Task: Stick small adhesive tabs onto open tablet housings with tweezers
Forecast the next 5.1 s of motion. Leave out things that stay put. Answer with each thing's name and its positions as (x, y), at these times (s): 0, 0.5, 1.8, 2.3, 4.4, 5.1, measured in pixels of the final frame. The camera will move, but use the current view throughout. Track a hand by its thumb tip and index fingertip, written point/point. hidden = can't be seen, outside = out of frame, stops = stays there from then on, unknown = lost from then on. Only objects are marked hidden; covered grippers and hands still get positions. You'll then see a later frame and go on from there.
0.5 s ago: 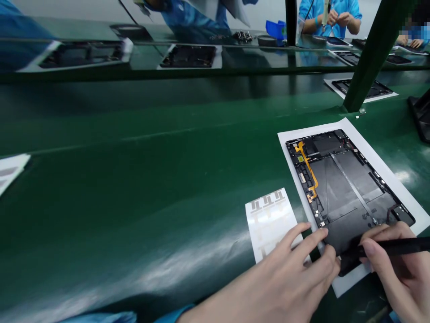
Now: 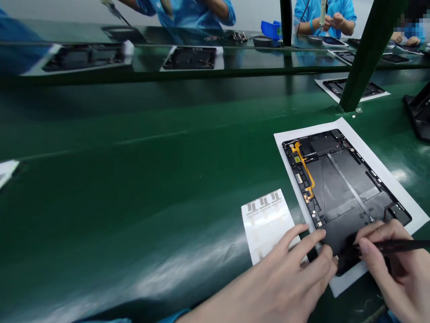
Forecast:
black tweezers: (388, 247) (396, 244) (406, 228) (414, 226) hidden hidden
open tablet housing on white liner: (352, 89) (352, 89) (352, 89) (352, 89) (352, 89) (281, 85)
small white sheet of adhesive tabs: (269, 228) (269, 228) (269, 228) (269, 228) (269, 228) (283, 244)
left hand: (329, 286)/(333, 267) (332, 280)/(335, 263) (331, 282)/(337, 267) (329, 268)/(337, 257) unknown
right hand: (363, 239)/(366, 252) (378, 237)/(379, 248) (375, 226)/(378, 239) (385, 222)/(385, 233) unknown

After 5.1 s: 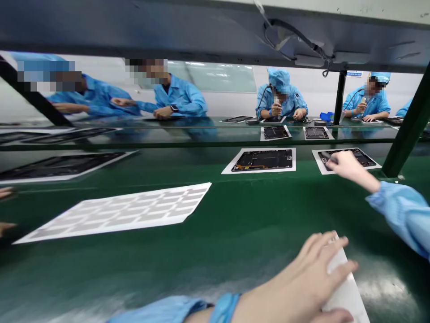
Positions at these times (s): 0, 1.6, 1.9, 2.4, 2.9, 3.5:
black tweezers: hidden (400, 237) (349, 228) (355, 229) (357, 229) (350, 226)
open tablet housing on white liner: (347, 160) (395, 251) stops
small white sheet of adhesive tabs: (344, 285) (357, 314) (358, 319) (348, 316) (349, 315) (348, 320)
left hand: (350, 319)/(356, 266) outside/(342, 281) outside/(346, 290) (327, 318)/(343, 292) (327, 317)/(349, 276) (327, 314)/(352, 278)
right hand: (326, 157)/(329, 157) (382, 228)/(384, 255) (337, 224)/(345, 237) (340, 223)/(346, 241) (344, 227)/(348, 242) (334, 225)/(345, 235)

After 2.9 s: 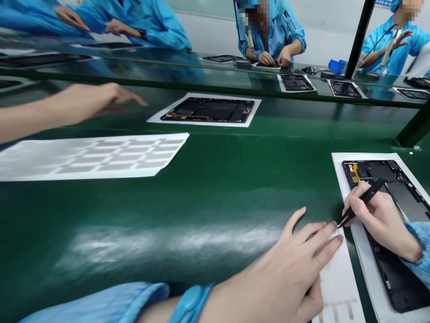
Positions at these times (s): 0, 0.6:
right hand: (346, 199)/(348, 215) (336, 196)/(346, 207)

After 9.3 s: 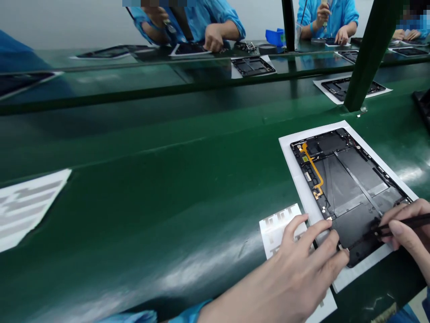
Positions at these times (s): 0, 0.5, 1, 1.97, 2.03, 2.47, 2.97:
black tweezers: hidden hidden (415, 219) hidden hidden hidden (393, 173)
open tablet housing on white liner: (349, 188) (349, 188) (349, 188) (352, 182) (344, 179) (202, 80) (21, 110)
left hand: (332, 267)/(343, 255) (333, 268)/(343, 253) (329, 270)/(345, 259) (296, 122)/(296, 124) (285, 112)/(285, 114) (136, 67)/(136, 71) (246, 169)/(249, 155)

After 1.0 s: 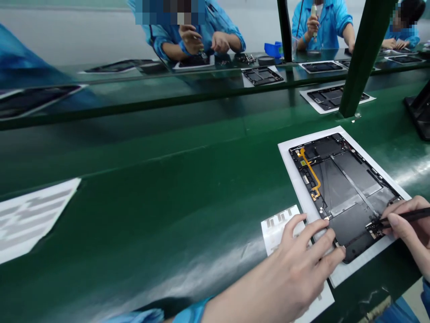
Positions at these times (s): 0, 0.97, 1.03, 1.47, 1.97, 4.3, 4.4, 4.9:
black tweezers: (406, 217) hidden hidden hidden (385, 175) hidden (308, 178) (299, 181)
open tablet housing on white liner: (344, 190) (348, 184) (341, 181) (206, 92) (75, 137) stops
small white sheet of adhesive tabs: (294, 262) (294, 262) (294, 262) (294, 262) (294, 262) (302, 251) stops
left hand: (326, 268)/(342, 258) (294, 129)/(294, 131) (283, 120)/(284, 122) (147, 83)/(146, 86) (247, 174)/(250, 161) (282, 248)/(291, 231) (284, 249)/(295, 236) (282, 251)/(298, 224)

